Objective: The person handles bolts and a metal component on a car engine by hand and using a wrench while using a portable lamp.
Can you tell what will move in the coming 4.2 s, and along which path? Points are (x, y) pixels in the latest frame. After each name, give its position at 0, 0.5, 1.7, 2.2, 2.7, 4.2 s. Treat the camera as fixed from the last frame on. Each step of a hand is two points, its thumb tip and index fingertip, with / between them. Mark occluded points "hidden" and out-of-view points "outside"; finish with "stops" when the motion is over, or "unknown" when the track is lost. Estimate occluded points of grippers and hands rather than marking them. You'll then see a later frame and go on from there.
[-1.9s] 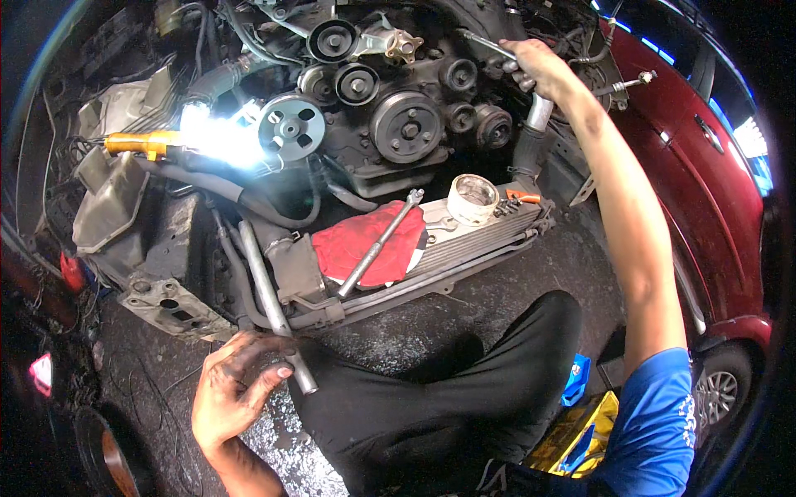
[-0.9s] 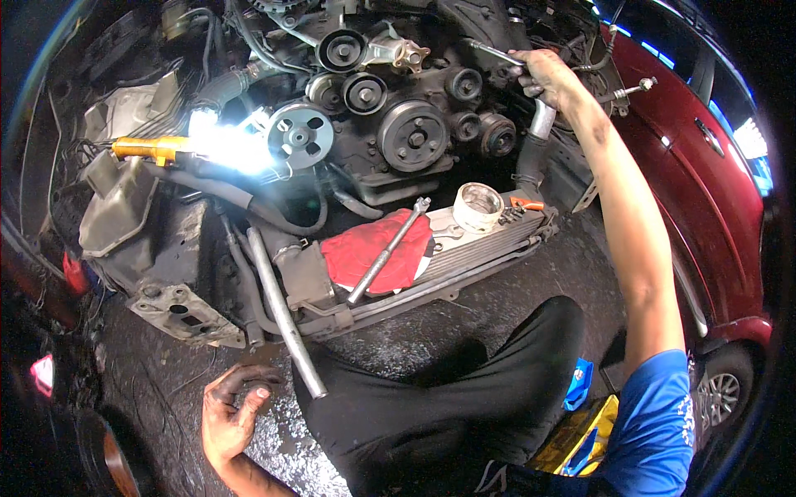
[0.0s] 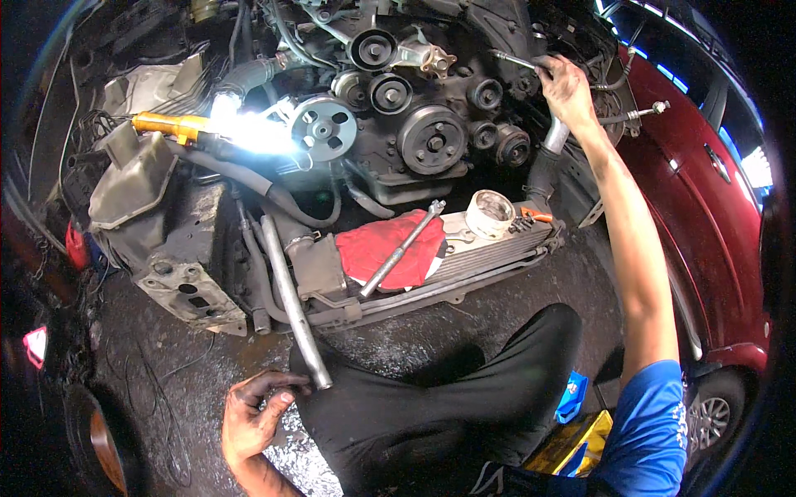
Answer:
left hand: (297, 394)/(296, 381) (505, 211)/(482, 208) (514, 58)/(511, 65) (510, 55)/(513, 60) (511, 55)/(515, 60) (487, 47)/(488, 51)
right hand: (536, 64)/(538, 60) (534, 66)/(535, 58) (538, 93)/(540, 82) (540, 88)/(541, 71) stops

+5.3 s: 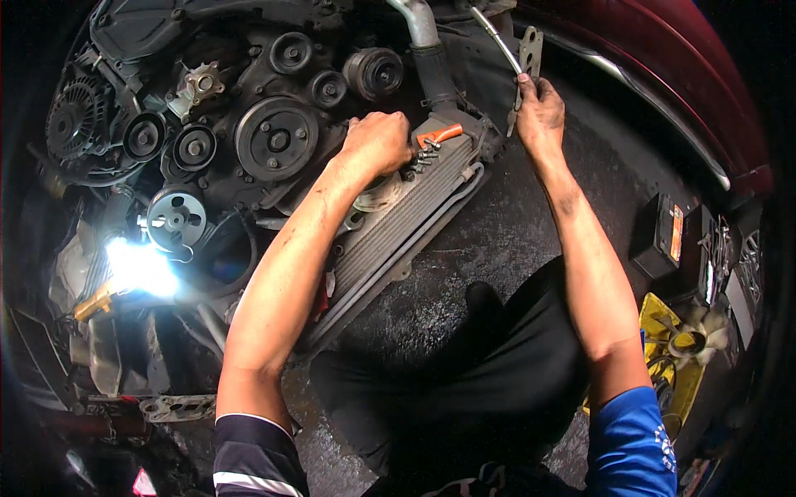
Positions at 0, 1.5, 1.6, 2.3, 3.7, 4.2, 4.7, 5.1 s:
chrome extension bar with socket: (504, 50) (418, 52) (412, 50) outside (406, 110) (451, 145) (444, 141) (403, 182)
steel breaker bar wrench handle: (287, 273) (287, 273) (287, 273) (287, 273) (291, 286) (294, 274) (270, 270) (260, 278)
left hand: (410, 151)/(395, 141) (326, 196)/(308, 184) (329, 199)/(313, 181) (250, 443)/(235, 431) (308, 234)/(300, 230) (307, 229)/(297, 226) (284, 221)/(316, 235) (268, 240)/(327, 241)
right hand: (525, 74)/(526, 84) (438, 74)/(442, 83) (432, 70)/(437, 80) outside (412, 162)/(398, 155) (419, 169)/(412, 149) (423, 152)/(409, 142) (415, 171)/(386, 163)

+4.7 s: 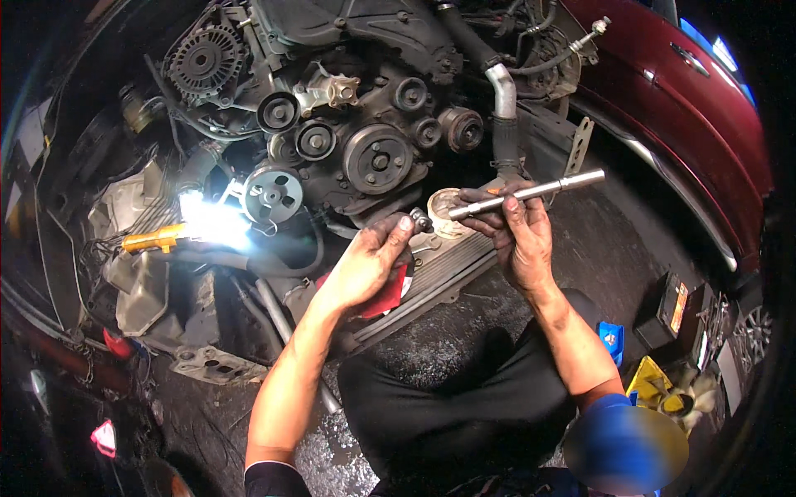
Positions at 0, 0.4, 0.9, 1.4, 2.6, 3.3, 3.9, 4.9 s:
chrome extension bar with socket: (527, 194) (501, 213) (500, 179) (459, 50) (447, 21) (446, 18) (445, 15) (489, 118)
steel breaker bar wrench handle: (388, 252) (402, 248) (441, 223) (433, 162) (434, 51) (435, 65) (466, 58) (445, 269)
left hand: (412, 219)/(418, 240) (421, 223)/(441, 241) (473, 226)/(468, 210) (439, 190)/(404, 200) (418, 89)/(385, 109) (465, 106)/(454, 136) (490, 49)/(468, 57) (476, 263)/(451, 251)
right hand: (514, 198)/(504, 189) (511, 208)/(492, 199) (519, 180)/(495, 169) (469, 51)/(453, 48) (459, 4)/outside outside (470, 7)/(446, 10) (509, 139)/(476, 132)

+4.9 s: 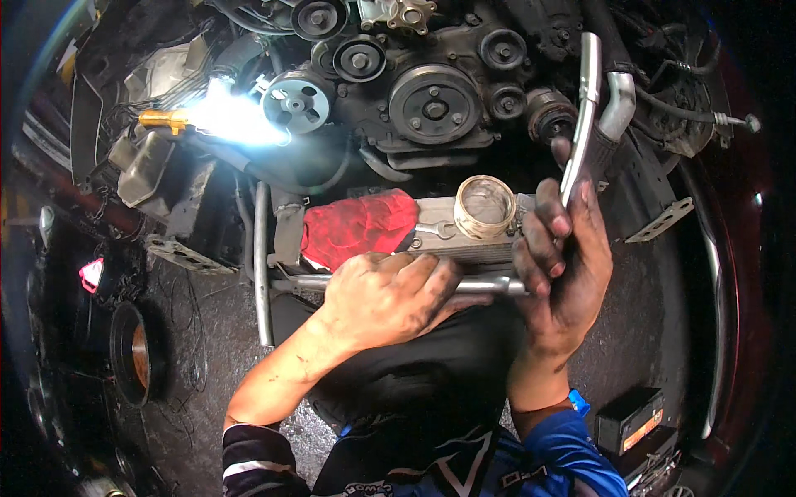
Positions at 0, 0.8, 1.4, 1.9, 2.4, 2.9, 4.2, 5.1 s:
chrome extension bar with socket: (581, 137) (652, 179) outside outside (637, 8) (721, 241) (699, 190) (701, 195)
steel breaker bar wrench handle: (423, 285) (343, 238) (355, 227) (349, 226) (348, 226) (388, 234) stops
left hand: (463, 297)/(441, 269) (351, 248)/(371, 216) (367, 236)/(375, 209) (371, 239)/(366, 212) (370, 241)/(359, 210) (456, 112)/(451, 75) outside outside
right hand: (591, 184)/(554, 144) (644, 220)/(639, 191) (616, 6)/(620, 1) outside (667, 57)/(676, 44) (706, 220)/(703, 220) (688, 178)/(681, 178) (688, 178)/(681, 179)

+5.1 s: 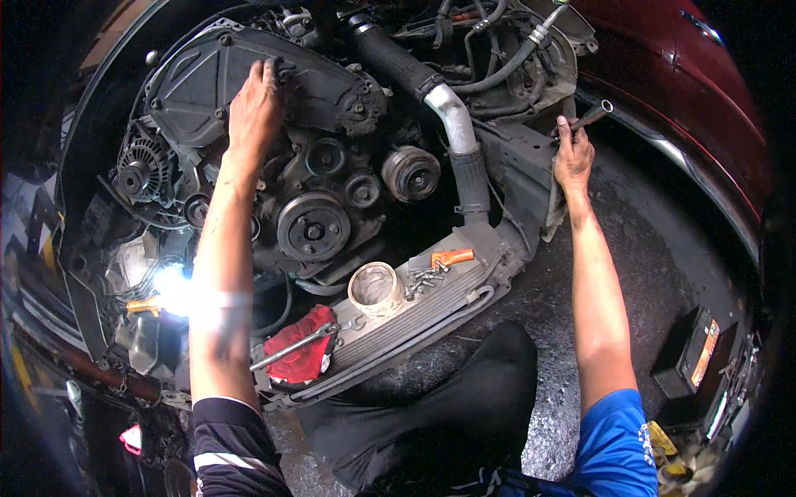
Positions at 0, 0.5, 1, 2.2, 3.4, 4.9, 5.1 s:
left hand: (274, 84)/(271, 60) (286, 81)/(274, 63) (277, 77)/(276, 56) (267, 111)/(266, 106) (288, 82)/(275, 73) (285, 94)/(291, 70) (269, 90)/(275, 63)

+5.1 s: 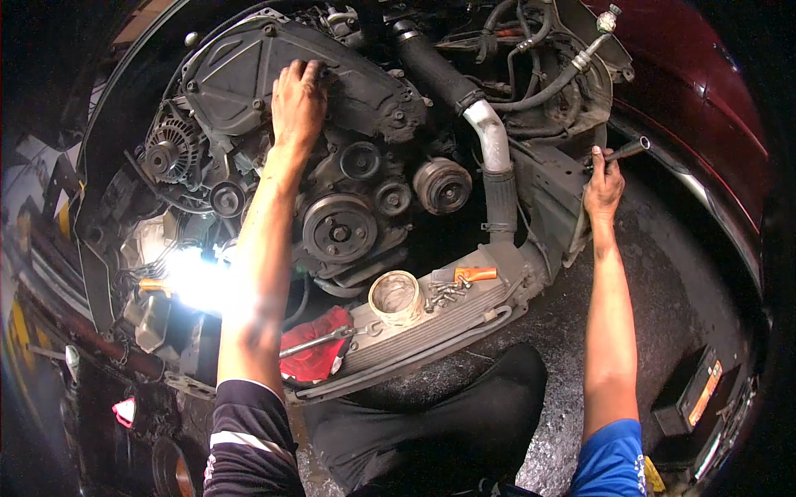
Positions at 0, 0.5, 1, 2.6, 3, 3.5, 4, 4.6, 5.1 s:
chrome extension bar with socket: (621, 153) (622, 154) (624, 152) (622, 155) (614, 149) (630, 180) (534, 325) (463, 382) (465, 420)
steel breaker bar wrench handle: (310, 344) (310, 344) (310, 344) (310, 344) (310, 344) (298, 349) (278, 323) (350, 368) (365, 392)
left hand: (309, 87)/(317, 61) (319, 91)/(327, 63) (327, 93)/(330, 72) (334, 86)/(333, 65) (311, 90)/(303, 64) (329, 340)/(320, 328) (294, 318)/(286, 288) (372, 357)/(373, 337) (384, 384)/(390, 364)
right hand: (596, 149)/(595, 153) (597, 149)/(596, 154) (596, 147)/(597, 151) (602, 149)/(600, 152) (587, 145)/(588, 146) (634, 177)/(632, 167) (519, 320)/(508, 297) (442, 384)/(429, 365) (411, 409)/(409, 387)

